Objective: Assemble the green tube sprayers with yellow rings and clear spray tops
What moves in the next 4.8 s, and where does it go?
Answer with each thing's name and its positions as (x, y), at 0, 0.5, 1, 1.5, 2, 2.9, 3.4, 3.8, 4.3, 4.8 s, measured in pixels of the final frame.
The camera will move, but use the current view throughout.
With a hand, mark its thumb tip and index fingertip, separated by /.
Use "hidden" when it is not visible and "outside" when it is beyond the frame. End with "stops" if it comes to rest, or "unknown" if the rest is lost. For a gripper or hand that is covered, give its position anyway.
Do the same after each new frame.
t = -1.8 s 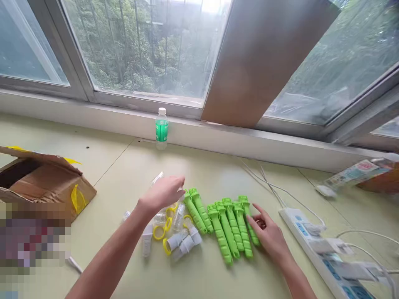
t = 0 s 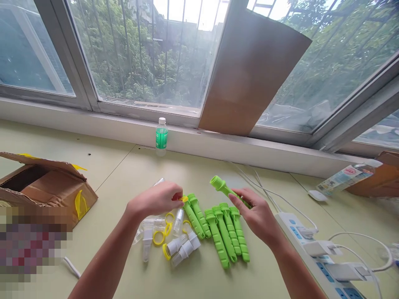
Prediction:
green ribbed plastic tube: (231, 194) (226, 173) (220, 177) (221, 179) (211, 178) (213, 181) (213, 181) (216, 179) stops
yellow plastic ring: (185, 199) (194, 172) (199, 160) (202, 166) (198, 168) (197, 170) (198, 172) (200, 168) stops
left hand: (182, 203)/(174, 208) (195, 168)/(197, 167) (200, 160)/(196, 161) (204, 168)/(202, 167) (204, 172)/(197, 172) (204, 179)/(197, 172) (206, 180)/(197, 172) (208, 174)/(198, 170) stops
right hand: (232, 196)/(227, 194) (228, 172)/(220, 176) (219, 182)/(217, 180) (219, 184)/(216, 177) (210, 183)/(208, 180) (212, 186)/(207, 178) (214, 185)/(210, 178) (214, 182)/(210, 173) stops

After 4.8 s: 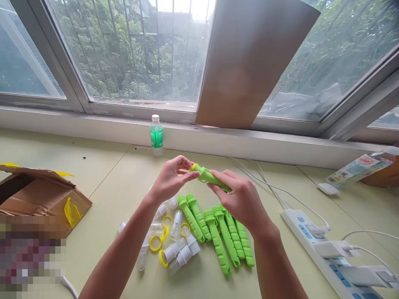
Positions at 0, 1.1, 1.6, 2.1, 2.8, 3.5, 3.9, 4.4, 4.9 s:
left hand: (203, 173)/(191, 170) (202, 172)/(193, 171) (206, 183)/(191, 171) (207, 180)/(194, 171) (207, 180)/(194, 167) (208, 181)/(194, 173) (208, 180)/(195, 170) stops

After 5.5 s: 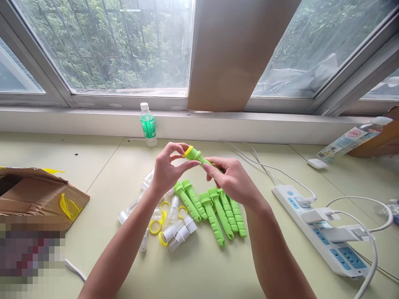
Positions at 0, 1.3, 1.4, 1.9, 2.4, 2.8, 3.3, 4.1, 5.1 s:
left hand: (201, 165)/(185, 156) (198, 166)/(183, 154) (198, 165)/(183, 154) (201, 165)/(185, 154) (199, 161)/(185, 152) (200, 164)/(183, 149) (198, 162)/(182, 151) (194, 158)/(183, 153) (196, 161)/(187, 155)
right hand: (203, 164)/(208, 180) (201, 170)/(202, 172) (202, 169)/(201, 172) (198, 173)/(205, 170) (202, 171)/(201, 164) (207, 166)/(200, 157) (207, 162)/(198, 163) (206, 165)/(208, 176) (205, 165)/(200, 159)

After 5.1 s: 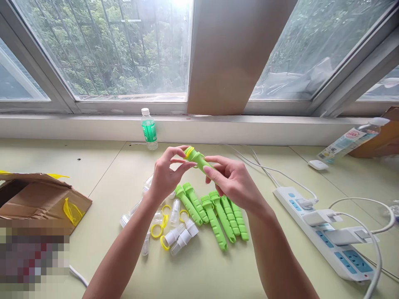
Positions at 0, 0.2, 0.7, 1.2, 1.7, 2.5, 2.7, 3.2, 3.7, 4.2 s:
right hand: (204, 168)/(199, 162) (201, 173)/(202, 162) (206, 170)/(204, 172) (201, 173)/(203, 164) (207, 165)/(205, 171) (203, 170)/(207, 180) (203, 167)/(207, 180) (202, 170)/(204, 171) stops

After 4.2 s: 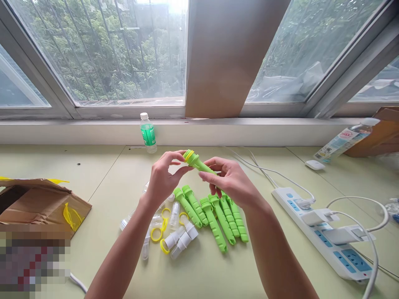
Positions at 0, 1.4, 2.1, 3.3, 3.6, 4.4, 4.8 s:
right hand: (199, 174)/(199, 172) (196, 174)/(195, 165) (200, 169)/(198, 169) (197, 175)/(198, 170) (198, 174)/(198, 172) stops

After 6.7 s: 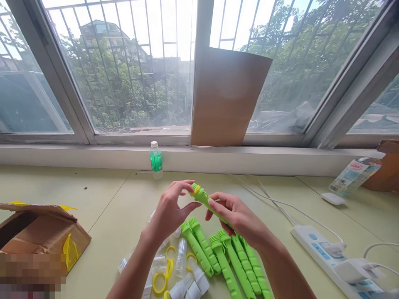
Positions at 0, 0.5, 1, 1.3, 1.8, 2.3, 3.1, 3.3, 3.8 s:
right hand: (209, 201)/(206, 210) (208, 202)/(209, 214) (206, 209)/(206, 208) (208, 209)/(208, 210) (208, 203)/(209, 218) (203, 210)/(208, 213) (207, 203)/(206, 209) (209, 201)/(207, 211) (204, 207)/(206, 208)

